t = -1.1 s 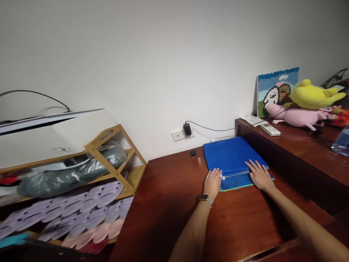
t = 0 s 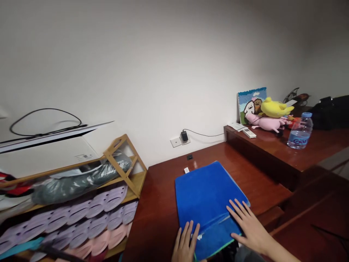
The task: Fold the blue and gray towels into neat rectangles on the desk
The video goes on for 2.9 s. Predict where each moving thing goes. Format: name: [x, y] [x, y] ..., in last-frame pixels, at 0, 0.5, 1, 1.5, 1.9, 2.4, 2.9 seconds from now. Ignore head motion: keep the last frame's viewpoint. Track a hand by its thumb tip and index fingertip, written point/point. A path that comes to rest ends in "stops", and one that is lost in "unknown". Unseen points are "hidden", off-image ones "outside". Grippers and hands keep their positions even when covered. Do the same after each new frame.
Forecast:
small blue towel: [208, 196] [210, 195] [206, 190] [206, 189] [206, 186] [205, 187] hidden
stack of blue and gray towels: [216, 231] [219, 223] [214, 212] [215, 212] [214, 209] [212, 205] [206, 187]
left hand: [197, 249]/[199, 226] [194, 240]/[198, 234] [189, 219]/[193, 213] [197, 234]/[200, 218] [193, 226]/[197, 213] [188, 213]/[186, 205] [185, 189]/[187, 186]
right hand: [234, 233]/[227, 207] [248, 217]/[240, 213] [236, 194]/[235, 193] [240, 211]/[233, 198] [239, 206]/[231, 195] [235, 197]/[230, 193] [221, 176]/[217, 174]

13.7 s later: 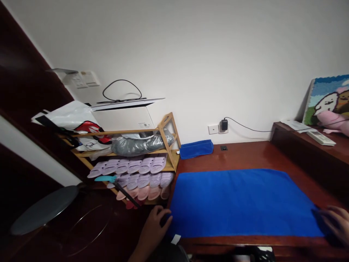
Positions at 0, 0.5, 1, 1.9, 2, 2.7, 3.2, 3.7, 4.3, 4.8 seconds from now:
large blue towel: [240, 202] [239, 203] [230, 201] [235, 201] [234, 201] [230, 200] [235, 202] stops
left hand: [172, 213]/[172, 211] [193, 180]/[192, 171] [193, 179]/[192, 171] [193, 179]/[193, 171] [193, 179]/[192, 171] [193, 179]/[193, 170] [189, 179]/[188, 171] stops
right hand: [316, 214]/[314, 213] [218, 182]/[216, 173] [276, 174]/[278, 168] [276, 167]/[281, 171] [275, 167]/[280, 170] [275, 168]/[276, 164] [273, 177]/[273, 170] [204, 183]/[204, 173] [254, 174]/[256, 167] [278, 176]/[283, 169]

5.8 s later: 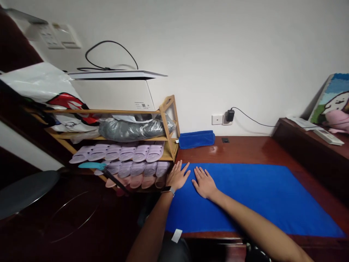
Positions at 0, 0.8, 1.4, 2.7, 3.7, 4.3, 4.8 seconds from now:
left hand: [190, 171]/[189, 162] [189, 170]/[189, 162] [186, 169]/[186, 164] [184, 198]/[188, 186] [199, 189]/[200, 176] [287, 182]/[274, 171] [197, 166]/[193, 159]
right hand: [192, 180]/[194, 169] [277, 173]/[275, 165] [247, 172]/[246, 161] [300, 217]/[298, 198] [284, 194]/[281, 180] [284, 195]/[280, 183] [287, 197]/[281, 182]

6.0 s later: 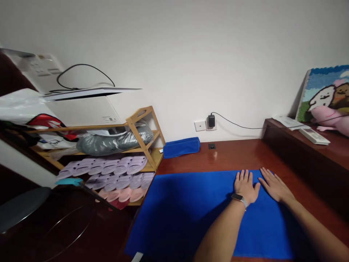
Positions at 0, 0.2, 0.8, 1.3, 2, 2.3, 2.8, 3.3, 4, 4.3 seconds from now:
left hand: [260, 182]/[251, 171] [240, 181]/[233, 170] [166, 182]/[165, 173] [167, 178]/[167, 170] [243, 222]/[235, 202] [151, 233]/[152, 216] [145, 237]/[146, 219] [182, 226]/[181, 204] [180, 228]/[183, 210] [152, 236]/[155, 216]
right hand: [259, 179]/[260, 170] [259, 179]/[261, 169] [260, 180]/[261, 170] [267, 191]/[265, 177] [269, 192]/[266, 179] [270, 195]/[268, 181] [270, 198]/[269, 183] [286, 226]/[285, 203] [289, 228]/[285, 204] unknown

